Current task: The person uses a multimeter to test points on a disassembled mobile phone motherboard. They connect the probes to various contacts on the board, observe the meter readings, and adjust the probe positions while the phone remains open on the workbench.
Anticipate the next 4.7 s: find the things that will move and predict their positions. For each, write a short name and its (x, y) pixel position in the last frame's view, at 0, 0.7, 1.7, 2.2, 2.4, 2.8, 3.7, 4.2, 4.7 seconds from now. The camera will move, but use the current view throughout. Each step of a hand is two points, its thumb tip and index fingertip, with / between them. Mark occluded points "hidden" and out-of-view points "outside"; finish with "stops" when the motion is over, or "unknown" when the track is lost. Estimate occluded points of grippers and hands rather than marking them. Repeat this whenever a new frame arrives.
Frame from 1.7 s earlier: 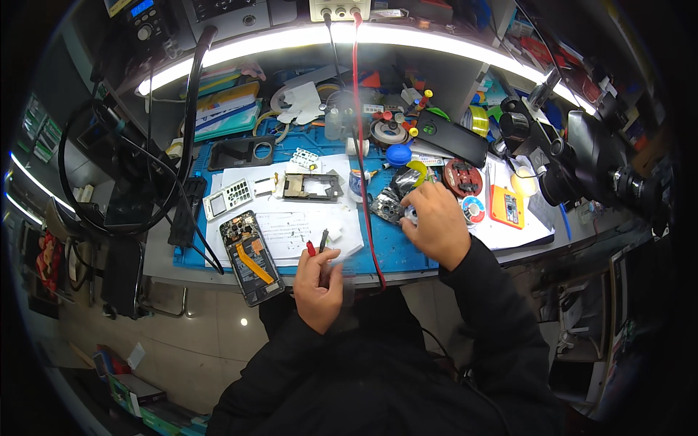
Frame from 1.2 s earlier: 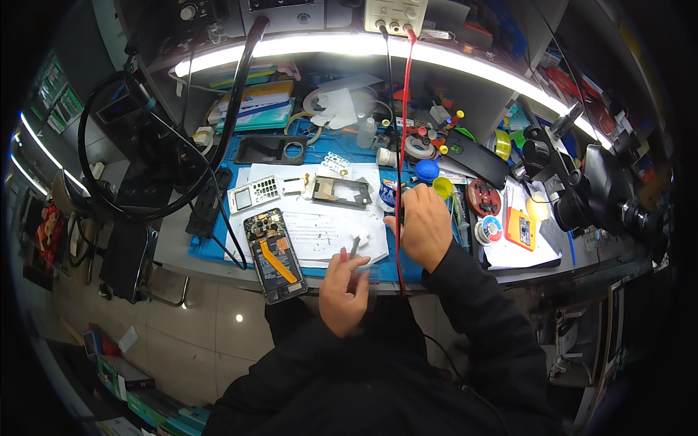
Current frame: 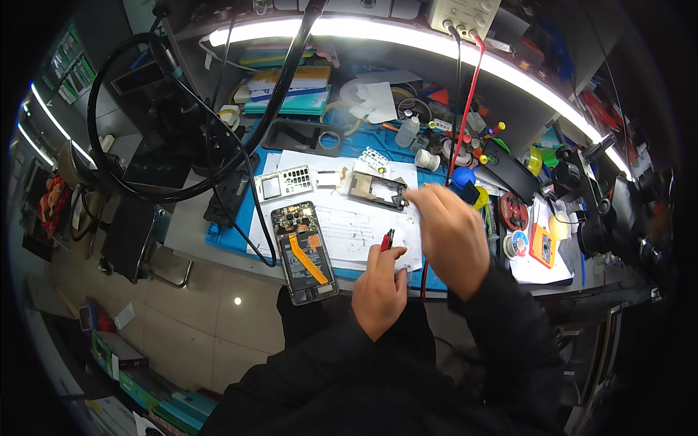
red alligator clip test lead: (386, 242) (389, 242) (377, 230) (379, 230) (376, 228) (392, 232) (393, 234) (393, 237) (386, 235)
left hand: (402, 271)/(401, 251) (408, 274)/(403, 250) (395, 262)/(393, 248) (394, 259)/(392, 248) (392, 257)/(390, 247) (402, 262)/(401, 255) stops
right hand: (425, 216)/(417, 205) (414, 191)/(409, 178) (426, 243)/(424, 236) (422, 268)/(422, 261) (424, 271)/(423, 266) stops

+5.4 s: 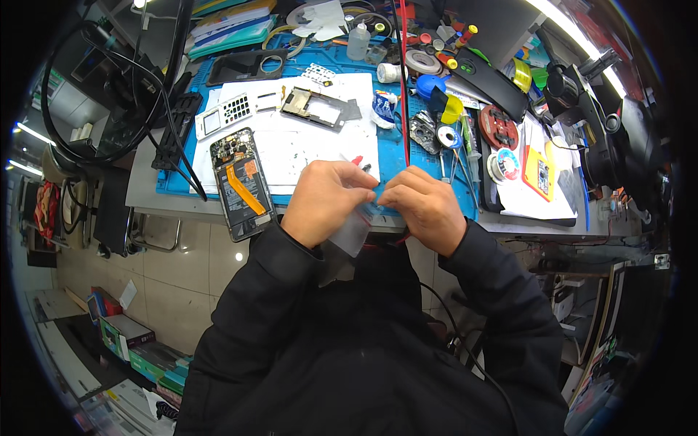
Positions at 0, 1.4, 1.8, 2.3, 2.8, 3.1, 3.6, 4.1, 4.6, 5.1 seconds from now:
red alligator clip test lead: (357, 161) (339, 174) (285, 173) (286, 169) (283, 173) (283, 169) (278, 179) (307, 217) (273, 221) (291, 228)
black alligator clip test lead: (366, 168) (349, 177) (302, 170) (300, 162) (300, 165) (299, 160) (293, 168) (324, 207) (287, 210) (308, 221)
small clear zip bag: (354, 227) (355, 237) (329, 237) (337, 225) (338, 227) (343, 222) (350, 217) (321, 43) (304, 31) (304, 31)
left hand: (368, 195)/(370, 185) (351, 203)/(358, 199) (332, 200)/(330, 194) (330, 185)/(326, 177) (327, 188)/(323, 179) (331, 184)/(326, 175) (329, 186)/(324, 179) (332, 234)/(348, 219) (301, 228)/(322, 218) (315, 235)/(332, 244)
right hand: (393, 204)/(386, 201) (381, 212)/(379, 203) (386, 203)/(378, 194) (401, 180)/(390, 173) (400, 193)/(401, 190) (385, 213)/(390, 212) (367, 197)/(368, 192) (326, 44)/(329, 43) (309, 210)/(314, 212) (332, 243)/(329, 236)

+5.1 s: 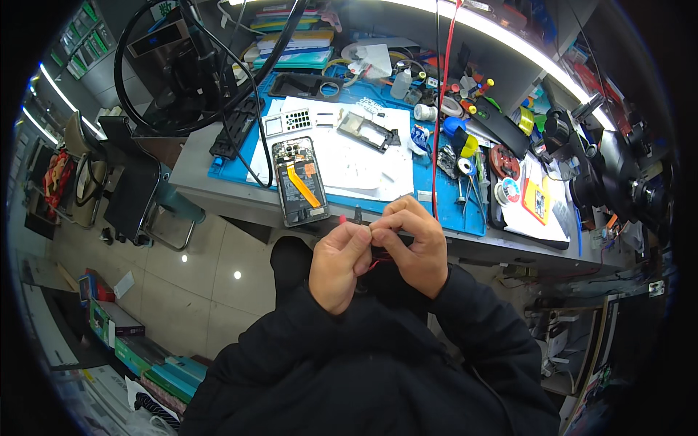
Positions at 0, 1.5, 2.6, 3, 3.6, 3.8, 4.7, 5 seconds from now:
red alligator clip test lead: (342, 220) (355, 175) (305, 175) (303, 168) (298, 175) (295, 180) (300, 175) (299, 175)
black alligator clip test lead: (358, 216) hidden (319, 173) (314, 170) (312, 175) (309, 180) (314, 176) (313, 176)
left hand: (363, 227)/(374, 237) (351, 244)/(346, 241) (275, 166)/(275, 165) (280, 166)/(278, 168) (275, 175)/(277, 174) (274, 178)/(278, 174) (271, 168)/(278, 167) (272, 177)/(279, 172)
right hand: (376, 235)/(376, 228) (354, 175)/(348, 186) (302, 180)/(307, 173) (301, 173)/(305, 168) (298, 183)/(301, 173) stops

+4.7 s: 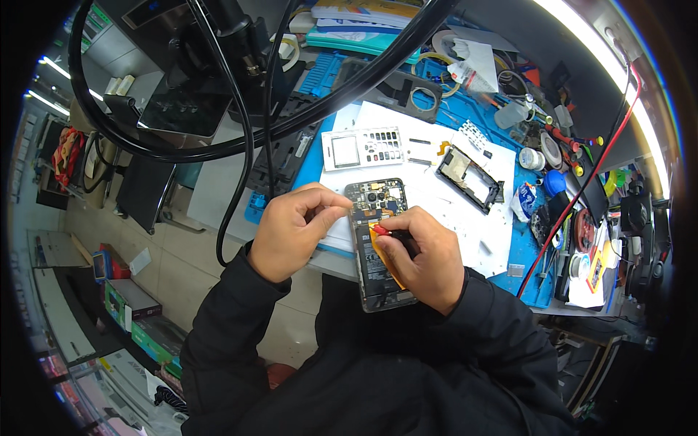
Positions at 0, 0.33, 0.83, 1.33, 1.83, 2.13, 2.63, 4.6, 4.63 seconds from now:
red alligator clip test lead: (380, 229) (379, 229) (378, 230) (379, 231) (381, 239) (382, 243) (368, 250) stops
black alligator clip test lead: (399, 234) (398, 234) (397, 236) (398, 238) (402, 246) (403, 248) hidden (372, 240) (372, 240)
left hand: (339, 212)/(347, 208) (338, 222)/(348, 216) (347, 224)/(354, 218) (353, 224)/(357, 219) (354, 230)/(352, 225) (356, 232)/(354, 225) (356, 231)/(355, 222) (355, 236)/(353, 226) (355, 236)/(353, 226)
right hand: (377, 241)/(384, 228) (376, 241)/(383, 228) (376, 242)/(383, 229) (377, 243)/(386, 230) (378, 250)/(390, 239) (381, 259)/(391, 245) (394, 253)/(391, 218) (382, 248)/(385, 235) (382, 249)/(385, 234)

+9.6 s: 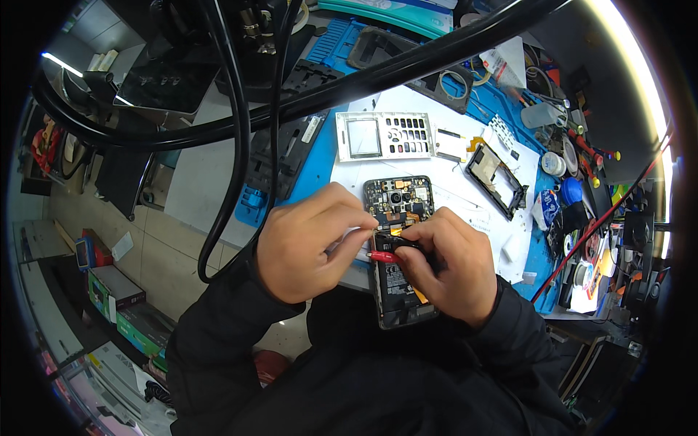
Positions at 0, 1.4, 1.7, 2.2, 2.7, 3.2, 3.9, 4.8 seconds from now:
red alligator clip test lead: (383, 256) (350, 240) (364, 242) (359, 245) (360, 243) (360, 243) (364, 247) (367, 259)
left hand: (366, 242)/(368, 225) (358, 253)/(352, 232) (353, 248)/(360, 231) (354, 252)/(356, 231) (350, 251)/(351, 237) (347, 250)/(358, 236) (358, 260)/(360, 239) (366, 268)/(369, 246)

